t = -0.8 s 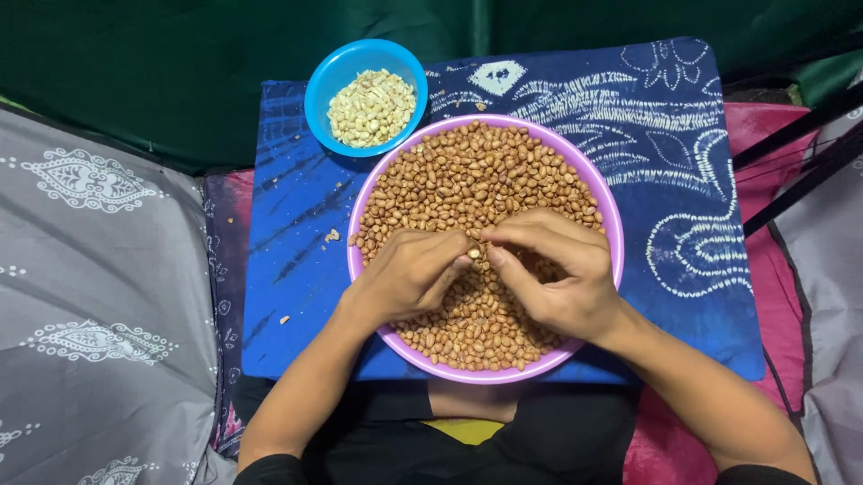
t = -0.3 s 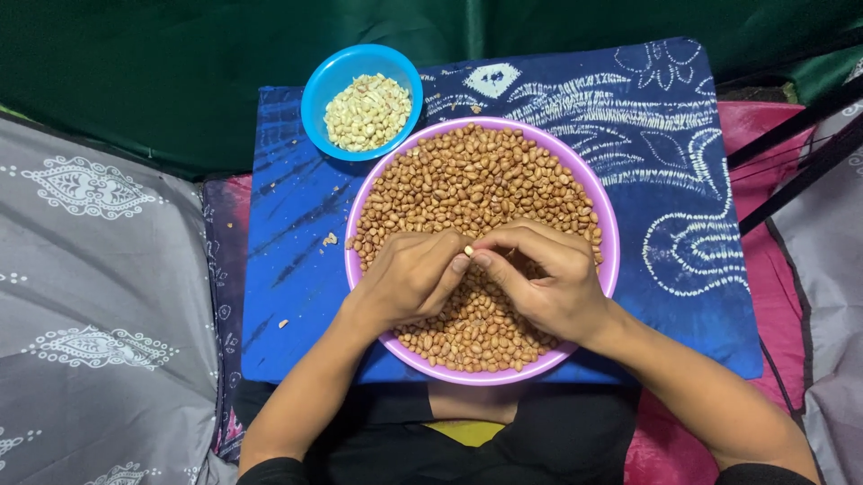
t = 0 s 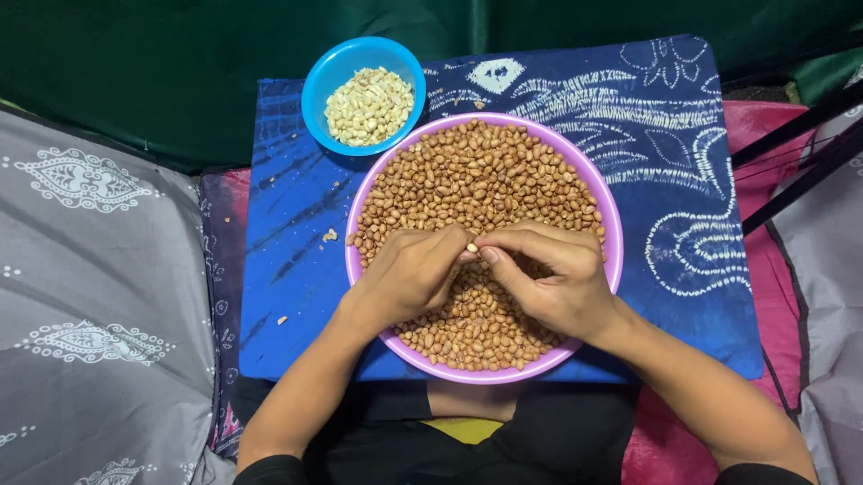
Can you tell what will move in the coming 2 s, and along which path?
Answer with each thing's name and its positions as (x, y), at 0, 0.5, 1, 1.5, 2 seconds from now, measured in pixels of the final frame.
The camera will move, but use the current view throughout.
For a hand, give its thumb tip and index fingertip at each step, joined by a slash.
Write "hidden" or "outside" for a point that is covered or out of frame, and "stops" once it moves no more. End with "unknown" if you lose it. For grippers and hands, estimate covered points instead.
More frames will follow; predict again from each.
left hand: (463, 248)/(465, 252) (471, 255)/(470, 255) (477, 259)/(463, 265) (474, 264)/(460, 270) (476, 270)/(473, 272)

